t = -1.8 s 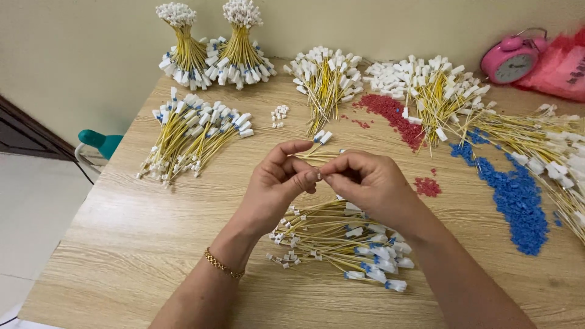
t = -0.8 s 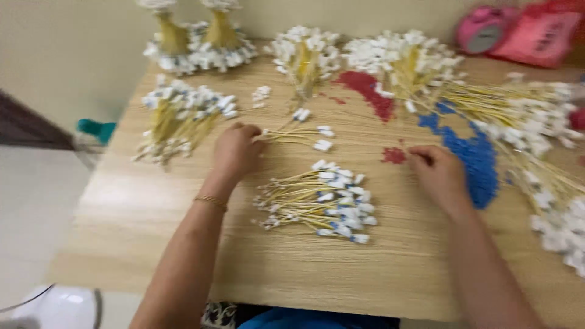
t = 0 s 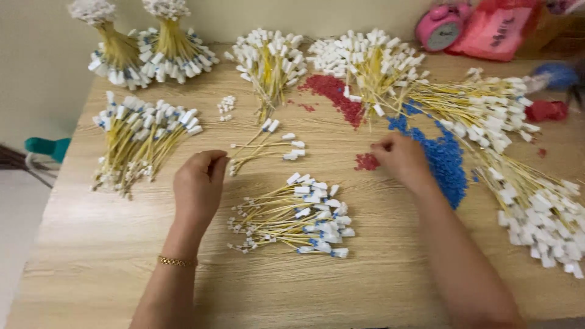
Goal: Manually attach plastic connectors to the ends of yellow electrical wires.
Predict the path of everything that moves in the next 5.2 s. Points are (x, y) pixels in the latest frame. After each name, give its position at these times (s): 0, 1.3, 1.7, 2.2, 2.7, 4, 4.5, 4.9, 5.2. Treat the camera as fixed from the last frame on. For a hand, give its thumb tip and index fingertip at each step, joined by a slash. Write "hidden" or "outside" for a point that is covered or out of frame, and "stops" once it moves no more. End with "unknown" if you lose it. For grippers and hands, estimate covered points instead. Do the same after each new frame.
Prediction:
yellow wire with white connectors: (263, 143) (263, 143) (263, 143) (263, 143) (263, 143) (266, 142) (268, 149) (258, 151) (254, 154)
left hand: (224, 157)/(221, 155) (236, 180)/(233, 170) (239, 184)/(236, 172) (241, 185)/(239, 172) (244, 208)/(240, 190) (233, 144)/(232, 144) (237, 162)/(239, 154) (233, 154)/(233, 149) (226, 148)/(230, 148)
right hand: (374, 148)/(380, 147) (249, 175)/(248, 168) (249, 183)/(245, 177) (251, 183)/(246, 177) (255, 196)/(249, 192) (386, 142)/(389, 146) (376, 136)/(371, 134) (379, 143)/(377, 141) (361, 137)/(351, 139)

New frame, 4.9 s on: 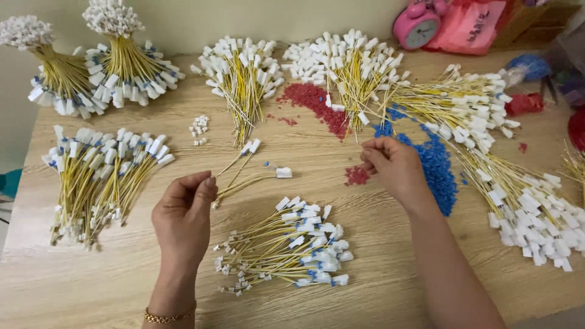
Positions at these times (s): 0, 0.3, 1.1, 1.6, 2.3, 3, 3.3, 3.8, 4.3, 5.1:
yellow wire with white connectors: (239, 178) (237, 182) (230, 188) (228, 194) (233, 214) hidden hidden hidden hidden hidden
yellow wire with white connectors: (229, 166) (229, 166) (229, 166) (229, 166) (229, 166) (229, 166) (220, 167) (219, 166) (221, 187) (235, 199)
left hand: (211, 182)/(211, 176) (202, 177)/(206, 177) (216, 191)/(218, 179) (221, 198)/(218, 181) (223, 218)/(214, 190) (192, 199)/(186, 188) (196, 187)/(188, 181) (186, 183)/(180, 183) (202, 198)/(204, 189) (218, 210)/(209, 185)
right hand: (367, 152)/(364, 148) (351, 151)/(341, 153) (243, 191)/(237, 180) (229, 197)/(229, 189) (241, 224)/(236, 214) (242, 231)/(241, 223) (348, 168)/(348, 161) (354, 159)/(358, 158) (278, 179)/(280, 174) (225, 211)/(220, 202)

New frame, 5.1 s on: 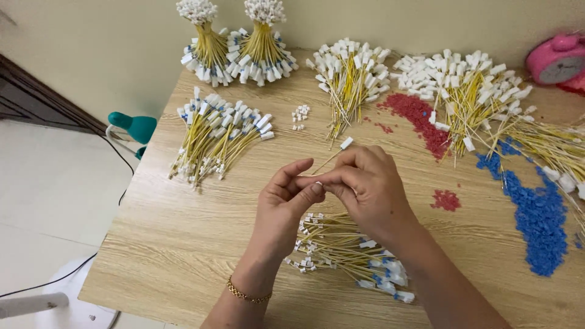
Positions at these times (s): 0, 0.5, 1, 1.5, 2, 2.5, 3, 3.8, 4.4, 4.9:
yellow wire with white connectors: (319, 185) (327, 194) (321, 215) hidden hidden hidden hidden hidden hidden hidden
yellow wire with white connectors: (333, 168) (333, 168) (333, 168) (331, 167) (336, 165) (332, 174) (314, 170) (314, 175) (311, 177) (305, 180)
left hand: (314, 186)/(310, 163) (323, 195)/(319, 168) (318, 219)/(319, 194) (296, 173)/(295, 168) (310, 172)/(305, 169) (305, 167)/(308, 163) (299, 165)/(299, 159) (306, 175)/(302, 161) (303, 178)/(298, 160) (294, 178)/(290, 160)
right hand: (326, 187)/(324, 177) (336, 199)/(331, 187) (325, 222)/(324, 215) (418, 182)/(417, 176) (470, 184)/(475, 183) (456, 171)/(459, 170) (322, 173)/(322, 166) (316, 177)/(314, 172) (315, 184)/(311, 177) (311, 182)/(306, 176)

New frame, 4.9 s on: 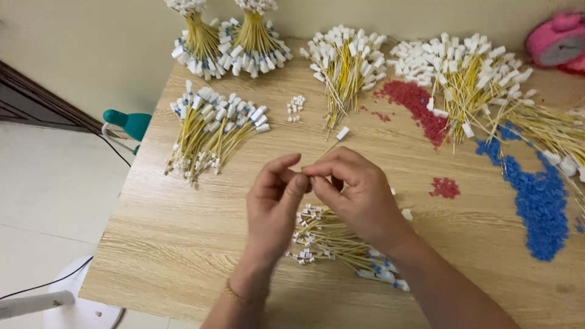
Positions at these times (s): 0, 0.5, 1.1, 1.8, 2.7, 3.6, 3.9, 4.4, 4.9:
yellow wire with white connectors: hidden (344, 169) (340, 164) (351, 175) (338, 172) (338, 183) (337, 186) (330, 200) hidden
left hand: (296, 177)/(292, 159) (310, 174)/(307, 170) (320, 168)/(320, 160) (329, 173)/(330, 165) (333, 176)/(330, 162) (337, 184)/(333, 162) (335, 187)/(332, 165) (329, 203)/(329, 176) (316, 196)/(315, 188)
right hand: (314, 181)/(309, 175) (402, 184)/(400, 178) (454, 183)/(461, 184) (477, 171)/(476, 175) (360, 182)/(353, 176) (344, 186)/(344, 180) (345, 189)/(346, 183) (348, 202)/(343, 194) (419, 188)/(425, 183)

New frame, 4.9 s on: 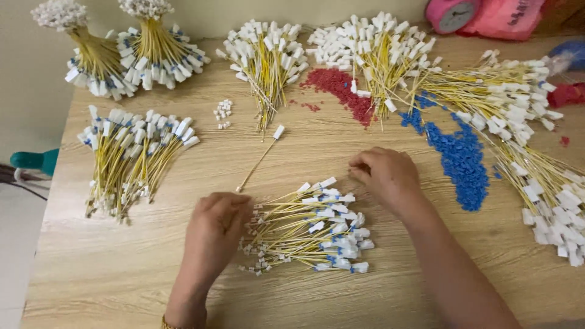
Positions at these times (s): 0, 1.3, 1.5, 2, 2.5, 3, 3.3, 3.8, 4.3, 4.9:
yellow wire with white connectors: (260, 160) (252, 182) (255, 187) (261, 192) (261, 191) (262, 189) (266, 192) (271, 194) (269, 193) hidden
left hand: (248, 209)/(245, 200) (243, 185)/(241, 174) (247, 192)/(241, 174) (254, 193)/(249, 173) (251, 195)/(245, 172) (252, 192)/(246, 170) (257, 195)/(252, 174) (251, 200)/(246, 167) (257, 200)/(257, 176) (290, 262)/(275, 191)
right hand: (350, 174)/(355, 167) (255, 191)/(254, 183) (256, 193)/(256, 185) (262, 198)/(262, 190) (267, 198)/(261, 189) (268, 194)/(262, 186) (272, 197)/(268, 188) (289, 194)/(278, 188) (276, 195)/(271, 183) (352, 185)/(349, 170)

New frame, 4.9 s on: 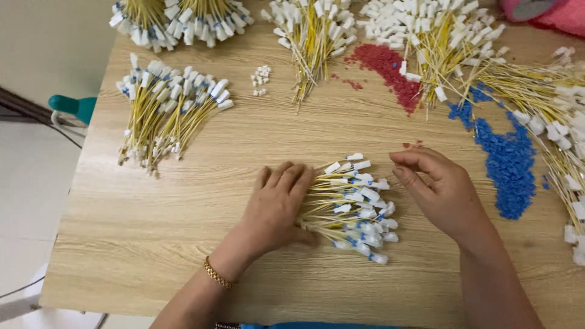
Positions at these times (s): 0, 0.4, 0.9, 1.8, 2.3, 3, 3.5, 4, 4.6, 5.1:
bunch of yellow wires with white connectors: (327, 208) (310, 211) (194, 263) (123, 165) (157, 122) (169, 117) stops
large bunch of yellow wires with white connectors: (169, 111) (169, 111) (175, 121) (274, 212) (295, 216) (275, 209) (320, 170) (324, 144) (331, 148) (331, 148)
left hand: (317, 241)/(311, 168) (291, 217)/(297, 196) (186, 282)/(179, 255) (128, 180)/(119, 171) (152, 134)/(150, 116) (254, 231)/(223, 187) (282, 201)/(290, 162) (275, 171)/(272, 147) (292, 174)/(289, 167) (296, 175)/(293, 168)
right hand: (397, 173)/(395, 157) (382, 181)/(374, 168) (148, 164)/(130, 135) (233, 285)/(227, 244) (232, 261)/(240, 219) (310, 252)/(304, 213) (312, 218)/(314, 189) (315, 177)/(317, 151) (452, 181)/(447, 166) (436, 185)/(437, 176)

